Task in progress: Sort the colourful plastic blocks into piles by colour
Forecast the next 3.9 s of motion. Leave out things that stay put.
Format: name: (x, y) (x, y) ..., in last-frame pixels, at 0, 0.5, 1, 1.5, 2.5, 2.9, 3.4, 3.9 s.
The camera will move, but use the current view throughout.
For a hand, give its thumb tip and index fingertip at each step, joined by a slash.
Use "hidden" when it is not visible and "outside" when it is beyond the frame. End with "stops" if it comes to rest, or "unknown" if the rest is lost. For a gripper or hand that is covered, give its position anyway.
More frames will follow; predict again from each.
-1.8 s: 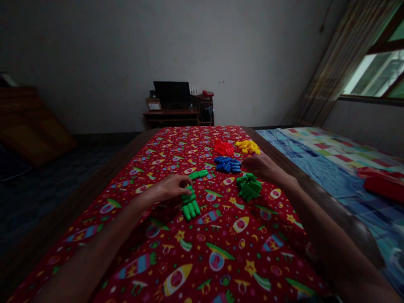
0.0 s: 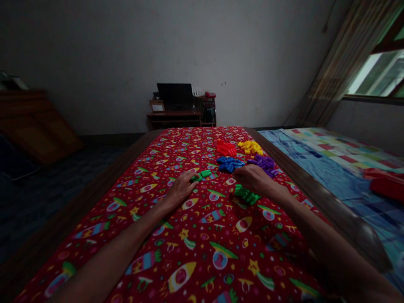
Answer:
green plastic block: (206, 173) (206, 173) (221, 174) hidden hidden hidden hidden hidden
left hand: (199, 182)/(199, 180) (214, 183)/(215, 179) (222, 176)/(222, 171) (240, 188)/(243, 176) (182, 163)/(185, 157) (134, 169)/(137, 167) stops
right hand: (238, 177)/(238, 183) (228, 185)/(228, 188) (248, 158)/(246, 164) (247, 160)/(251, 172) (303, 139)/(282, 146) (295, 149)/(283, 156) (287, 149)/(278, 156) (282, 149)/(271, 152)

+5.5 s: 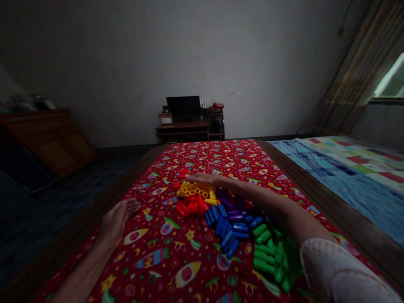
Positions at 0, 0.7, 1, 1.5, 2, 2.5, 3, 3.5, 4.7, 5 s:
heap of colourful plastic blocks: (230, 219) (232, 223) (221, 221) (212, 239) (200, 222) (170, 220) (175, 210) (179, 206) (173, 220) (178, 222)
left hand: (132, 200)/(133, 203) (132, 198)/(136, 201) (132, 200)/(138, 201) (133, 201)/(139, 202) (136, 204)/(141, 203) (136, 205)/(143, 203) (137, 204)/(144, 202) (151, 207)/(157, 193) (137, 184)/(148, 184) (136, 176)/(150, 176)
right hand: (184, 176)/(183, 185) (286, 201)/(275, 192) (232, 179)/(225, 186) (269, 243)/(258, 207) (212, 246)/(211, 204) (183, 256)/(172, 219) (176, 236)/(166, 214) (212, 175)/(211, 175) (182, 161)/(184, 169) (173, 169)/(174, 177)

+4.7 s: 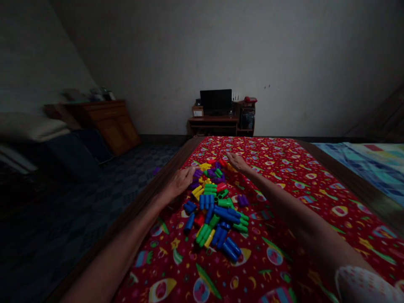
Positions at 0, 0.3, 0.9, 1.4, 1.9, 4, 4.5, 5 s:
heap of colourful plastic blocks: (213, 205) (214, 207) (218, 210) (218, 210) (222, 213) (252, 209) (253, 204) (261, 199)
purple plastic block: (156, 171) (156, 171) (156, 171) (164, 174) hidden hidden hidden hidden
left hand: (191, 167)/(196, 169) (186, 160)/(195, 162) (196, 160)/(205, 157) (174, 173)/(173, 168) (211, 184)/(214, 173) (269, 180)/(271, 177) (240, 246)/(234, 199) (235, 170)/(234, 162)
right hand: (225, 152)/(225, 160) (216, 159)/(213, 166) (219, 154)/(213, 162) (199, 167)/(204, 170) (223, 175)/(218, 177) unknown

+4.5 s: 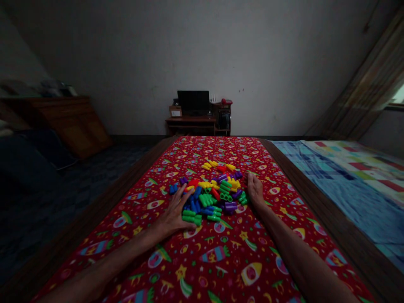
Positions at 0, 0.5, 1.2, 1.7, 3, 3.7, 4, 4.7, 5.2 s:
heap of colourful plastic blocks: (211, 194) (220, 188) (221, 188) (225, 192) (216, 188) stops
yellow plastic block: hidden hidden hidden hidden (246, 190) (257, 173) (266, 163) stops
left hand: (196, 228)/(193, 190) (194, 166)/(197, 160) (209, 153)/(212, 153) (241, 171)/(243, 174) (190, 170)/(195, 171) (189, 173)/(194, 175) stops
right hand: (250, 173)/(243, 178) (251, 173)/(244, 174) (252, 172)/(245, 174) (251, 172)/(245, 170) (251, 189)/(247, 188) (255, 173)/(258, 178) (270, 162)/(269, 166) (235, 172)/(234, 167) (252, 161)/(251, 155)

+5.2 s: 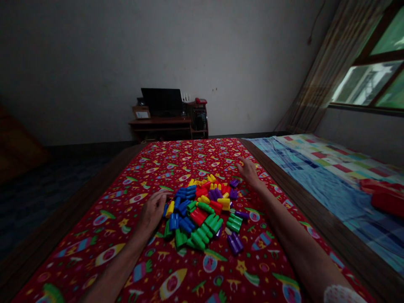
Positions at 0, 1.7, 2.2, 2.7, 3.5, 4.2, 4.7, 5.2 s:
yellow plastic block: hidden (206, 181) (250, 166) (248, 173) (248, 173) (248, 173) hidden hidden
yellow plastic block: (192, 183) (192, 183) (192, 183) (190, 184) (252, 164) hidden hidden hidden
yellow plastic block: (170, 209) (170, 209) (170, 209) (170, 209) (170, 207) (184, 198) (245, 165) hidden
left hand: (166, 195)/(171, 197) (166, 195)/(172, 197) (166, 195)/(172, 197) (167, 195)/(172, 197) (175, 207)/(175, 198) (184, 202)/(181, 188) (227, 254)/(236, 235) (203, 222)/(212, 210)
right hand: (237, 166)/(235, 159) (207, 186)/(203, 179) (249, 165)/(249, 164) (196, 186)/(186, 187) (251, 159)/(249, 159) (187, 205)/(176, 195) (248, 166)/(246, 164) (221, 189)/(218, 189)

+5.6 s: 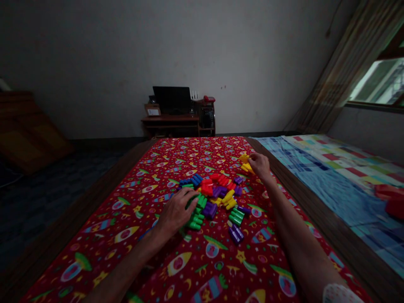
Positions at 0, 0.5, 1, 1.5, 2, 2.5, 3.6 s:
heap of colourful plastic blocks: (208, 200) (206, 201) (202, 204) (206, 201) (203, 202) (197, 204) (200, 204)
yellow plastic block: hidden hidden (200, 194) (234, 158) (250, 163) hidden hidden
yellow plastic block: hidden hidden hidden hidden (216, 203) (216, 203) (230, 176)
left hand: (197, 199)/(200, 195) (191, 199)/(195, 193) (184, 196)/(191, 192) (202, 209)/(210, 199) (217, 226)/(223, 220) (213, 217)/(219, 214) (209, 186)/(209, 180)
right hand: (249, 160)/(247, 159) (226, 172)/(224, 176) (212, 194)/(208, 193) (236, 160)/(235, 160) (253, 162)/(252, 163) (234, 194)/(230, 193) (226, 179)/(220, 176)

